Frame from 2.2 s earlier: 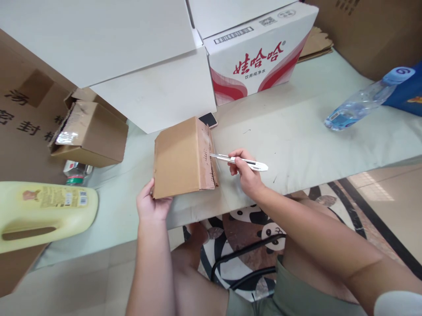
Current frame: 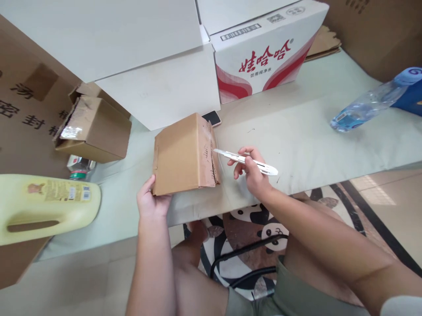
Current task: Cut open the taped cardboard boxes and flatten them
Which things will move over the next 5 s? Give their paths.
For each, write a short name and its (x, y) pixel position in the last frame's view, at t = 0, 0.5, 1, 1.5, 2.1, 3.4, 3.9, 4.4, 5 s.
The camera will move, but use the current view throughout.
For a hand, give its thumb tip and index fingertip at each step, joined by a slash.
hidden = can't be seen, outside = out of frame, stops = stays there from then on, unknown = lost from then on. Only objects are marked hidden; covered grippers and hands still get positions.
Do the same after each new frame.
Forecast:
small brown cardboard box: (185, 155) (186, 154) (184, 158) (184, 155) (183, 150) (183, 146) stops
white utility knife: (249, 162) (232, 165) (225, 156) stops
left hand: (156, 175)/(158, 170) (157, 174)/(156, 173) (146, 177)/(152, 167) (162, 174)/(162, 168) (162, 175)/(163, 170) (166, 171)/(167, 167) stops
right hand: (245, 155)/(240, 155) (235, 168)/(226, 158) (224, 182)/(216, 169) (219, 181)/(216, 157) (225, 169)/(220, 175) (223, 179)/(217, 159) (225, 178)/(219, 167) stops

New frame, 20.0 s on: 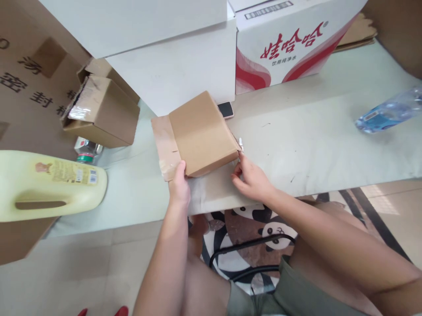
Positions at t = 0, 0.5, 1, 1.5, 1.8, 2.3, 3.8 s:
left hand: (182, 160)/(182, 156) (182, 160)/(183, 156) (182, 160)/(182, 156) (182, 160)/(182, 156) (183, 160)/(184, 157) (190, 165)/(187, 155) (157, 162)/(165, 158)
right hand: (233, 175)/(230, 156) (233, 175)/(230, 156) (233, 175)/(230, 155) (235, 175)/(231, 155) (237, 169)/(234, 149) (244, 162)/(248, 141) (240, 158)/(237, 145)

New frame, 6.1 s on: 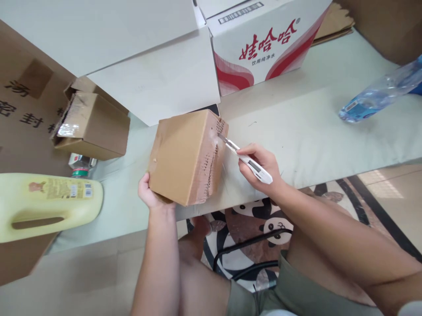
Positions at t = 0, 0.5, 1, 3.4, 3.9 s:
small brown cardboard box: hidden (187, 159) hidden (179, 160) (189, 135)
white utility knife: (249, 162) (242, 174) (236, 151) hidden (247, 135)
right hand: (240, 164)/(237, 158) (229, 176)/(226, 172) (244, 159)/(235, 145) (277, 131)/(257, 129) (234, 171)/(226, 148)

